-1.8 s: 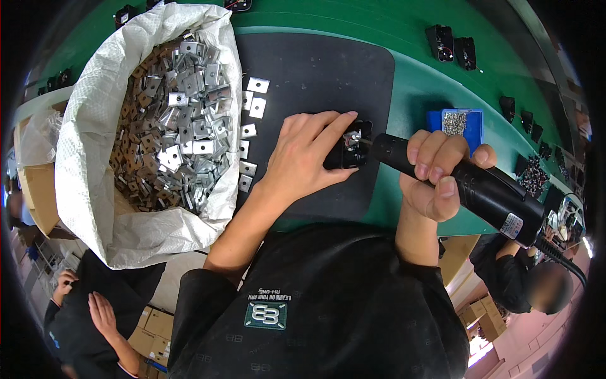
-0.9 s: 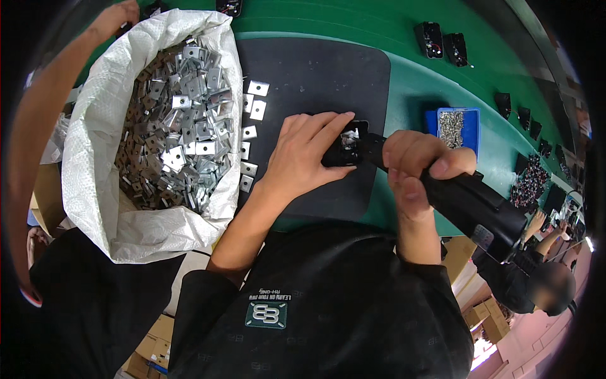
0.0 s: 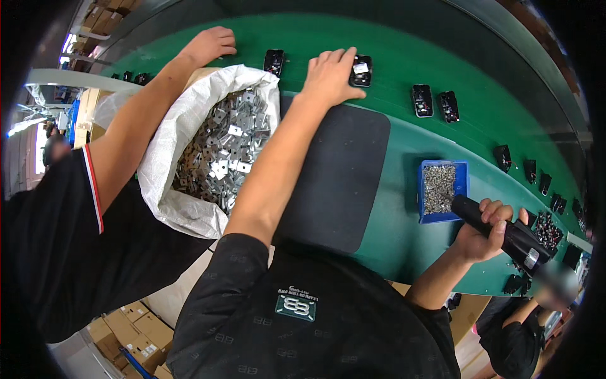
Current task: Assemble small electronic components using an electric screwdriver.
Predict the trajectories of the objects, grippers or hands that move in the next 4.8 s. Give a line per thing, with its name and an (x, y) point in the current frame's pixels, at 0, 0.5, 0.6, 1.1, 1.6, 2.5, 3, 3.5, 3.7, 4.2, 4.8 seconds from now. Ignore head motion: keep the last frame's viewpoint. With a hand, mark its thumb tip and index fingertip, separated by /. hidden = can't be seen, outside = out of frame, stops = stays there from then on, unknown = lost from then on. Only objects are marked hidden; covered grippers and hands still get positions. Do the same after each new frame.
black electric screwdriver: (502, 232) (500, 224) (501, 224) (495, 212) (506, 234) (500, 231) (496, 230) (499, 237) (499, 254) (483, 273) (473, 281)
black plastic housing: (274, 63) (303, 110) (309, 121) (339, 176) (339, 178) (339, 178) (340, 170) (344, 180) stops
square metal plate with hole: (290, 135) (290, 135) (290, 135) (290, 135) (308, 149) (338, 178) (339, 167) (343, 178) (345, 183) stops
left hand: (359, 95)/(352, 51) (282, 61)/(270, 44) (284, 57)/(275, 45) (351, 186)/(336, 156) (309, 180)/(312, 158) (334, 183)/(327, 178) (340, 175)/(339, 160) (371, 194)/(378, 171) (417, 218)/(428, 197) (393, 233)/(404, 225) (383, 238)/(396, 233)
right hand: (500, 226)/(524, 207) (495, 214)/(517, 198) (495, 214)/(517, 198) (489, 197)/(512, 182) (512, 229)/(533, 213) (501, 226)/(525, 208) (497, 227)/(522, 207) (502, 241)/(528, 216) (505, 271)/(532, 245) (496, 308)/(529, 278) (483, 318)/(521, 292)

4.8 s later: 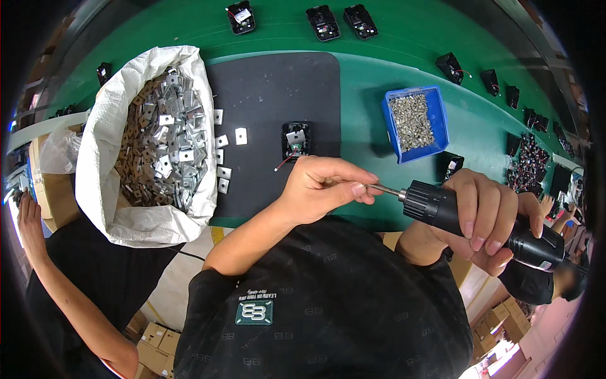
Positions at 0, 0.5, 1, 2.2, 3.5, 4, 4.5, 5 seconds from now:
black electric screwdriver: (481, 221) (477, 212) (426, 159) (390, 157) (492, 146) (478, 123) (494, 154) (494, 156)
black plastic housing: (296, 139) (296, 139) (304, 150) (302, 147) (285, 18) (211, 32) stops
black plastic housing: (323, 23) (323, 23) (323, 23) (323, 23) hidden (301, 141) (306, 137) (306, 137)
square metal plate with hole: (295, 137) (295, 137) (307, 145) (307, 140) hidden (241, 23) stops
square metal plate with hole: (241, 135) (241, 135) (241, 135) (241, 135) (241, 135) (241, 135) (261, 144) (275, 146)
left hand: (358, 189)/(372, 180) (357, 190)/(368, 170) (312, 174)/(305, 124) (321, 173)/(315, 126) (285, 38)/outside (307, 172)/(297, 106) (271, 161)/(259, 138) (274, 153)/(264, 146)
right hand: (503, 265)/(542, 226) (485, 261)/(526, 226) (414, 178)/(447, 122) (347, 164)/(380, 141) (477, 134)/(504, 117) (466, 112)/(491, 92) (496, 153)/(520, 128) (495, 157)/(521, 133)

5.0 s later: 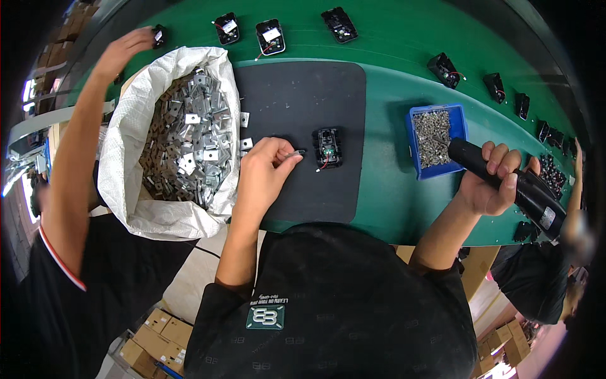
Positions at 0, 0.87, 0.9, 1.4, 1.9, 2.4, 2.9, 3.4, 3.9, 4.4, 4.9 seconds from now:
black electric screwdriver: (509, 180) (507, 185) (507, 185) (504, 183) (516, 202) (518, 206) (513, 216) (499, 228) (498, 234) (486, 230) (435, 182)
square metal plate with hole: (298, 153) (331, 145) (331, 144) (326, 143) (328, 143) (328, 143) (328, 143) (328, 143) (328, 143) (328, 143) (339, 142)
left hand: (297, 159)/(288, 151) (328, 148)/(324, 141) (328, 147)/(324, 139) (329, 145)/(326, 123) (412, 156)/(414, 135) (437, 161)/(437, 149) (424, 170)/(426, 157) (410, 192)/(410, 180) (395, 185)/(396, 173) (387, 192)/(388, 164) (340, 168)/(337, 120)
right hand: (511, 181)/(538, 158) (507, 187)/(535, 162) (507, 186)/(535, 161) (505, 186)/(532, 159) (519, 216)/(546, 188) (521, 223)/(549, 198) (516, 244)/(547, 213) (493, 259)/(531, 230) (495, 269)/(536, 235) (478, 261)/(520, 232) (417, 197)/(453, 159)

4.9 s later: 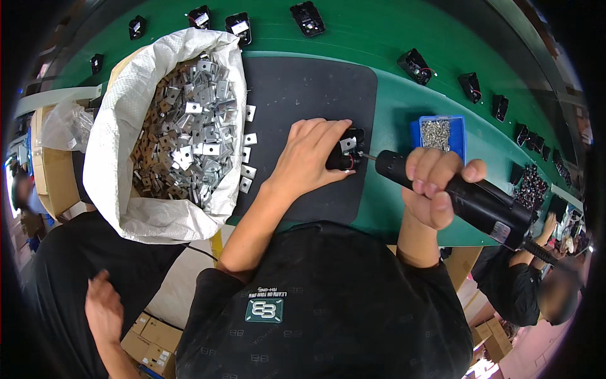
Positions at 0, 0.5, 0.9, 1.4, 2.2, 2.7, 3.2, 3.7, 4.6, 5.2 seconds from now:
black electric screwdriver: (456, 191) (439, 176) (438, 174) (429, 178) (502, 207) (495, 217) (503, 190) (499, 177) (508, 174) (501, 179)
black plastic housing: (346, 150) (348, 150) (347, 149) (340, 147) (368, 24) (335, 18) stops
black plastic housing: (308, 19) (308, 19) (308, 19) (308, 19) (308, 19) (308, 19) (308, 19) (284, 14) (317, 154) (317, 154)
black plastic housing: (416, 66) (416, 66) (416, 66) (416, 66) (416, 66) (420, 64) (407, 54) stops
square metal plate with hole: (348, 144) (351, 146) (351, 145) (345, 142) (363, 20) (353, 16) stops
square metal plate with hole: (250, 138) (250, 138) (250, 138) (250, 138) (250, 138) (250, 138) (250, 138) (250, 138) (289, 147) (317, 155)
left hand: (345, 170)/(348, 122) (349, 172)/(353, 125) (349, 172)/(354, 124) (348, 171)/(350, 126) (346, 43)/(340, 1) (400, 79)/(407, 42) (275, 34)/outside (281, 34)/outside (255, 155)/(254, 133) (304, 158)/(301, 150)
right hand: (440, 204)/(473, 172) (417, 177)/(452, 149) (417, 178)/(449, 149) (385, 173)/(417, 161) (492, 204)/(517, 182) (482, 211)/(507, 195) (498, 183)/(519, 168) (495, 169)/(515, 152) (504, 166)/(524, 149) (501, 174)/(521, 155)

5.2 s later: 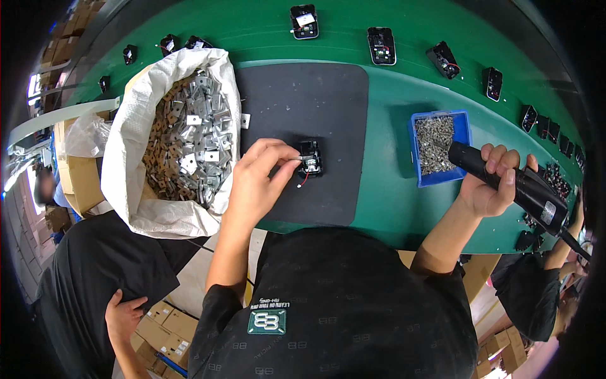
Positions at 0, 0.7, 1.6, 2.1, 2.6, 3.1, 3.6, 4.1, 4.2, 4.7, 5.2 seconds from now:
black electric screwdriver: (509, 181) hidden (518, 201) (518, 196) (530, 223) (509, 252) (502, 260) (464, 225) (444, 216) (396, 195) (380, 201)
black plastic housing: (309, 157) (312, 161) (319, 171) (319, 171) (319, 171) (319, 171) (319, 171) (314, 167) (319, 166) stops
square metal plate with hole: (306, 158) (313, 158) (316, 161) (316, 161) (316, 161) (316, 161) (316, 161) (317, 163) (320, 162) (325, 167) (323, 166)
left hand: (295, 161)/(291, 154) (312, 159)/(308, 142) (428, 163)/(428, 151) (436, 162)/(431, 156) (438, 169)/(443, 161) (408, 187)/(426, 180) (406, 198)/(422, 187) (322, 191)/(309, 142) (325, 188)/(313, 141) (331, 191)/(323, 146) (331, 189)/(326, 145)

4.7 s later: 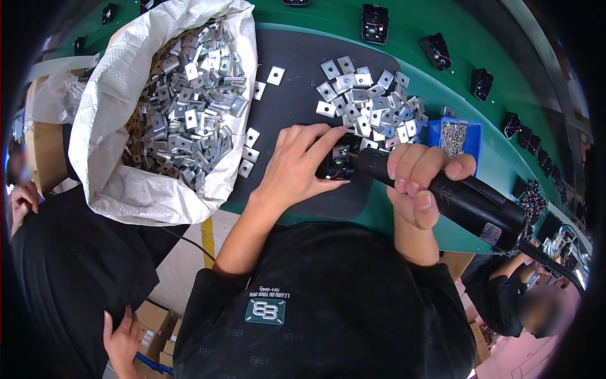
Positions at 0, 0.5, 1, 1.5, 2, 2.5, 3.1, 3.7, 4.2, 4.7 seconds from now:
black electric screwdriver: (445, 191) (433, 196) (459, 233) (522, 257) (516, 192) (519, 221) (518, 237) (515, 252) (511, 254) (510, 229)
black plastic housing: (339, 158) (339, 155) (350, 170) (397, 81) (391, 29) (368, 18) stops
square metal plate with hole: (341, 153) (340, 151) (352, 164) (395, 74) (387, 25) (369, 16) stops
left hand: (339, 179)/(343, 130) (341, 177)/(347, 129) (346, 192)/(362, 142) (384, 103)/(401, 57) (382, 46)/(395, 7) (444, 163)/(459, 147) (452, 151)/(449, 149) (428, 188)/(437, 183) (415, 193)/(424, 188) (321, 76)/(332, 58)
right hand: (415, 193)/(453, 169) (380, 201)/(421, 183) (414, 241)/(465, 218) (515, 265)/(545, 252) (510, 172)/(531, 167) (523, 222)/(545, 210) (523, 233)/(542, 230) (525, 288)/(552, 266) (507, 290)/(539, 275) (504, 249)/(531, 225)

